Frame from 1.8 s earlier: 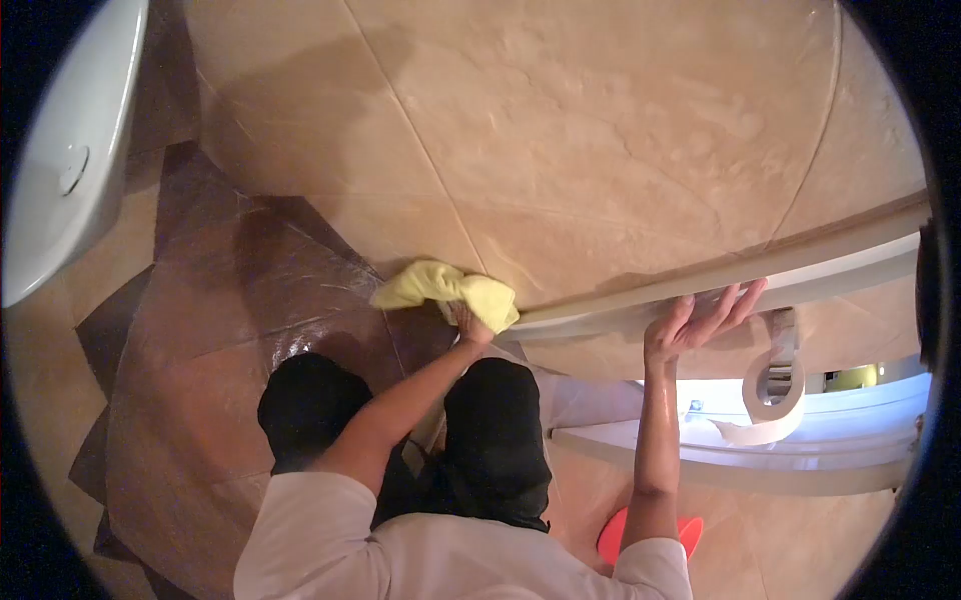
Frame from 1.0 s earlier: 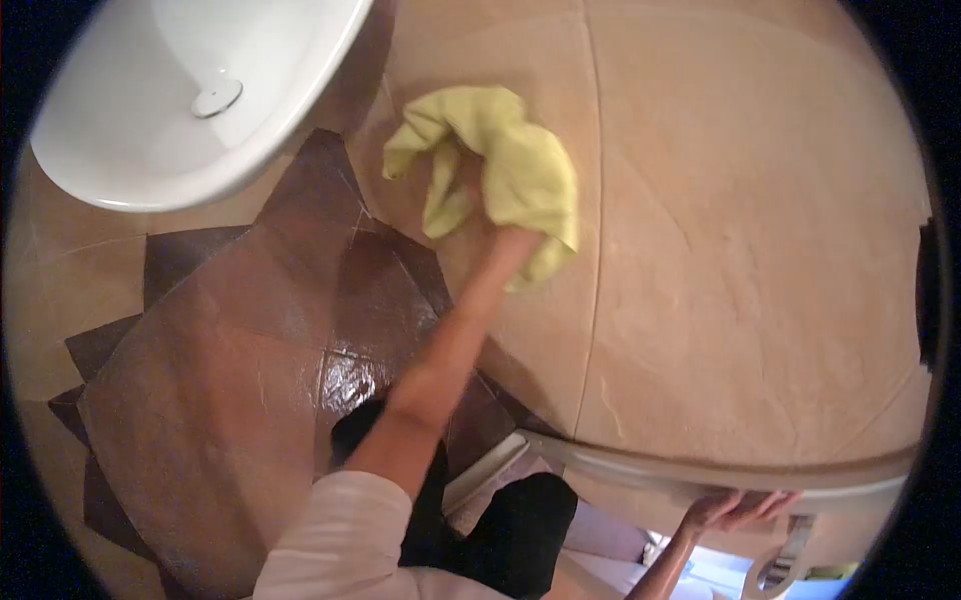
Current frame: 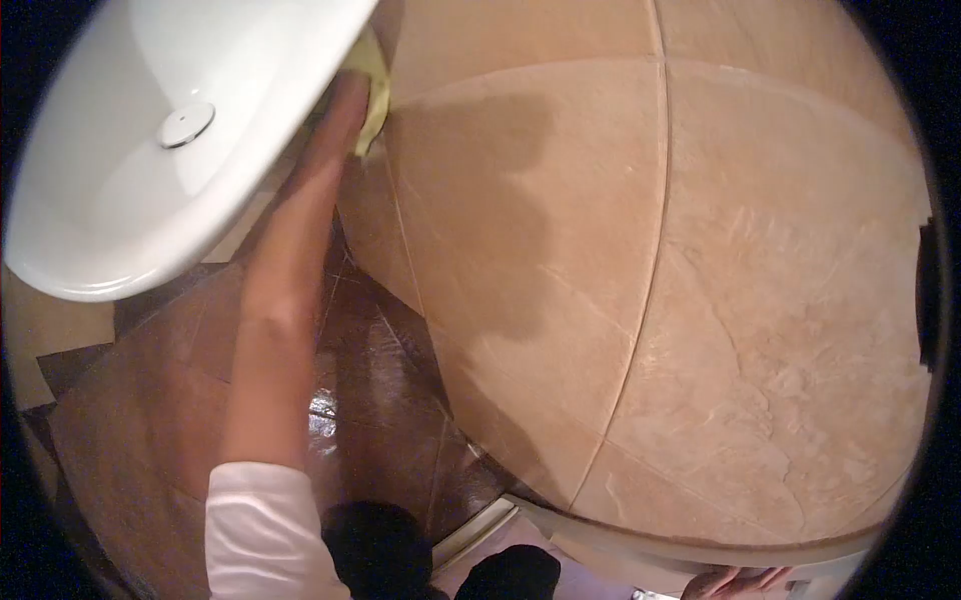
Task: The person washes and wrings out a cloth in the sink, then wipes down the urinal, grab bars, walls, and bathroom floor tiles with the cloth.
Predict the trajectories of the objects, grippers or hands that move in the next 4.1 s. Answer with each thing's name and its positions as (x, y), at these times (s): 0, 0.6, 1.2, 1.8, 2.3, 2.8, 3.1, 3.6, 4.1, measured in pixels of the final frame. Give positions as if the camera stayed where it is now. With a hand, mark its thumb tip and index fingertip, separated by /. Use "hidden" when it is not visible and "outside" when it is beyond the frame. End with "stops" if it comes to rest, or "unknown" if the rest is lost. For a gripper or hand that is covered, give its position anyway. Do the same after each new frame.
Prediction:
yellow cloth: (371, 87) (306, 201) (58, 330) (557, 423) (536, 512) (645, 548) (576, 527) (455, 478) (417, 494)
left hand: (361, 95)/(334, 86) (268, 203)/(282, 182) (47, 323)/(66, 262) (565, 433)/(551, 414) (549, 536)/(554, 526) (670, 572)/(672, 565) (583, 550)/(596, 537) (433, 462)/(435, 448) (387, 546)/(408, 538)
right hand: (741, 561)/(791, 554) (737, 556)/(784, 559) (744, 561)/(785, 555) (751, 564)/(787, 556) (744, 581)/(781, 576) (742, 576)/(770, 576) outside outside (670, 565)/(706, 551)

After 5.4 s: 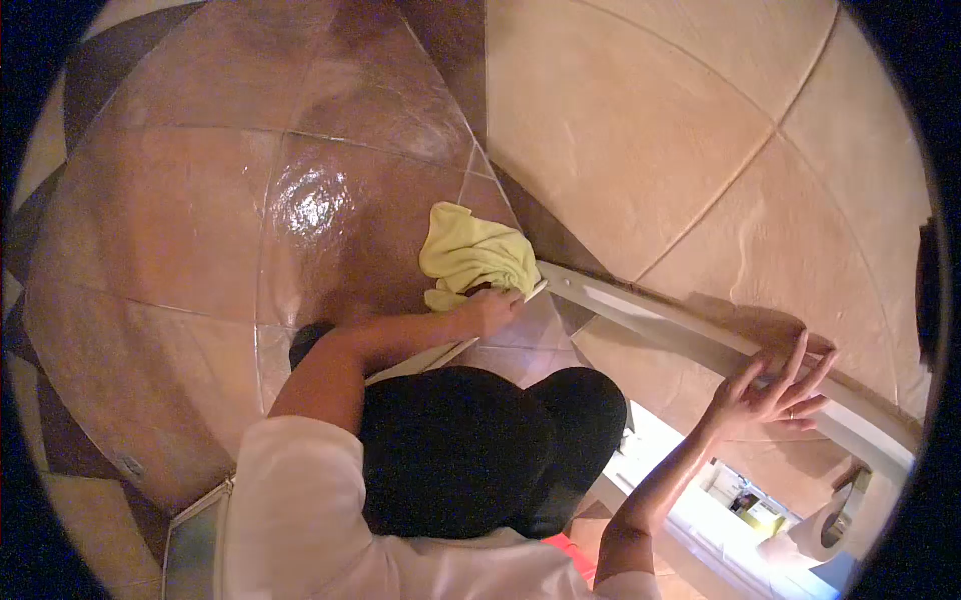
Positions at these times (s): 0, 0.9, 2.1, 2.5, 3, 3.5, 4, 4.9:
yellow cloth: (476, 255) (385, 276) (211, 336) (288, 415) (200, 455) (193, 488) (190, 493) (160, 281)
left hand: (511, 312)/(516, 301) (226, 479)/(224, 466) (227, 489)/(222, 479) (204, 539)/(199, 526) (232, 449)/(207, 450) (205, 474)/(189, 485) (181, 477)/(179, 489) (164, 360)/(145, 370)
right hand: (772, 350)/(802, 332) (398, 299)/(432, 256) (248, 364)/(220, 350) (316, 426)/(305, 413) (178, 402)/(164, 393) (171, 335)/(151, 303) (213, 313)/(192, 282) (179, 300)/(161, 273)

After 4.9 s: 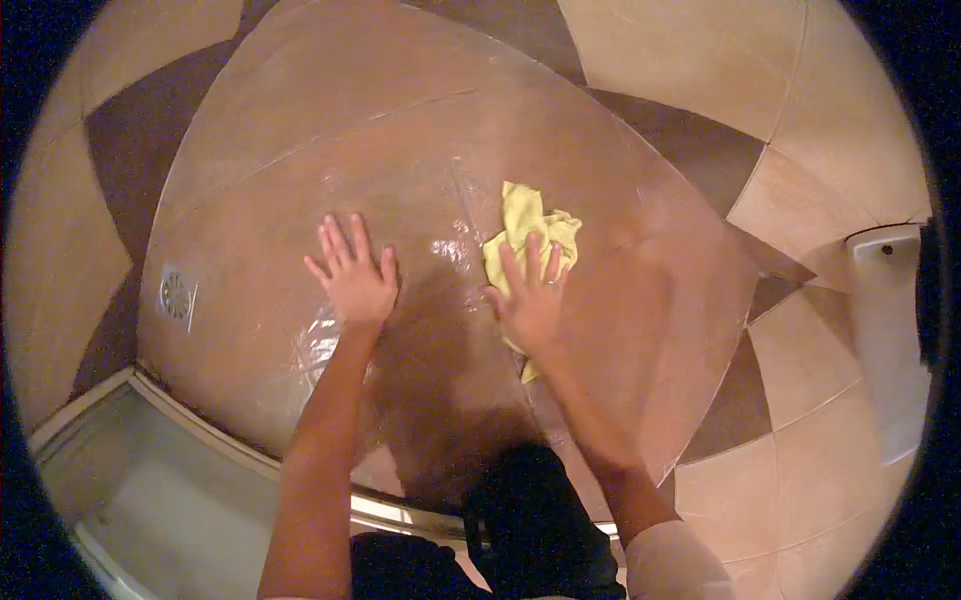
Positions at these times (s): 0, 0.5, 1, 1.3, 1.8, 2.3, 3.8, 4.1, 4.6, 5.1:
yellow cloth: (532, 244) (695, 273) (606, 205) (694, 331) (419, 269) (455, 138) (406, 45) (413, 42) outside (287, 45)
left hand: (395, 255)/(363, 220) (405, 337)/(373, 307) (407, 338)/(377, 309) (408, 335)/(380, 308) (402, 339)/(368, 308) (407, 340)/(367, 307) (408, 344)/(370, 312) stops
right hand: (520, 283)/(547, 248) (652, 252)/(671, 242) (622, 251)/(619, 232) (741, 330)/(735, 320) (393, 274)/(402, 227) (449, 95)/(463, 96) (409, 62)/(398, 44) (428, 58)/(411, 32) outside (232, 64)/(238, 62)

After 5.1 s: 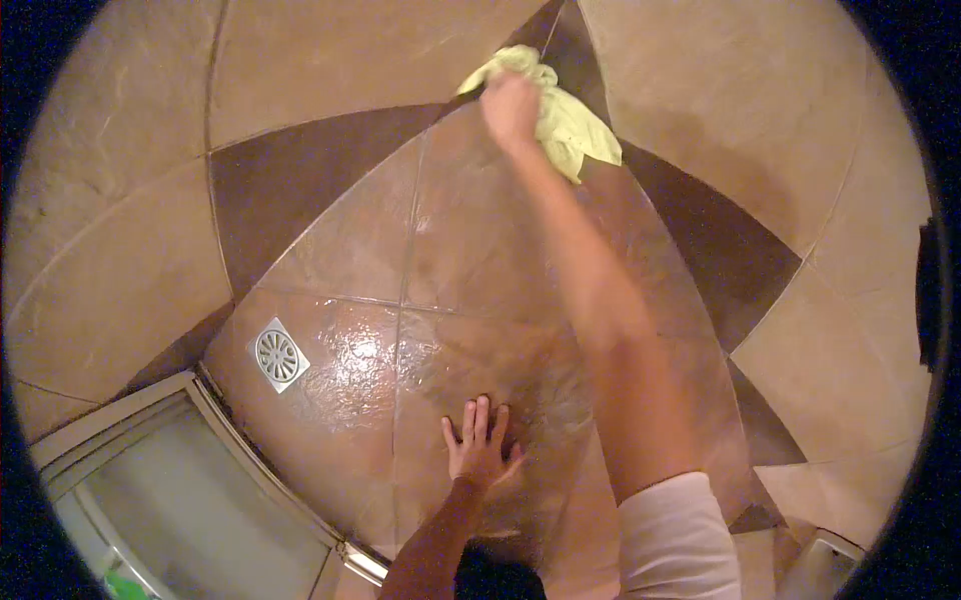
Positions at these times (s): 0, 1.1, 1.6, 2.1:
yellow cloth: (551, 112) (468, 124) (470, 138) outside
right hand: (487, 89)/(489, 89) (348, 196)/(348, 157) (485, 125)/(497, 116) outside

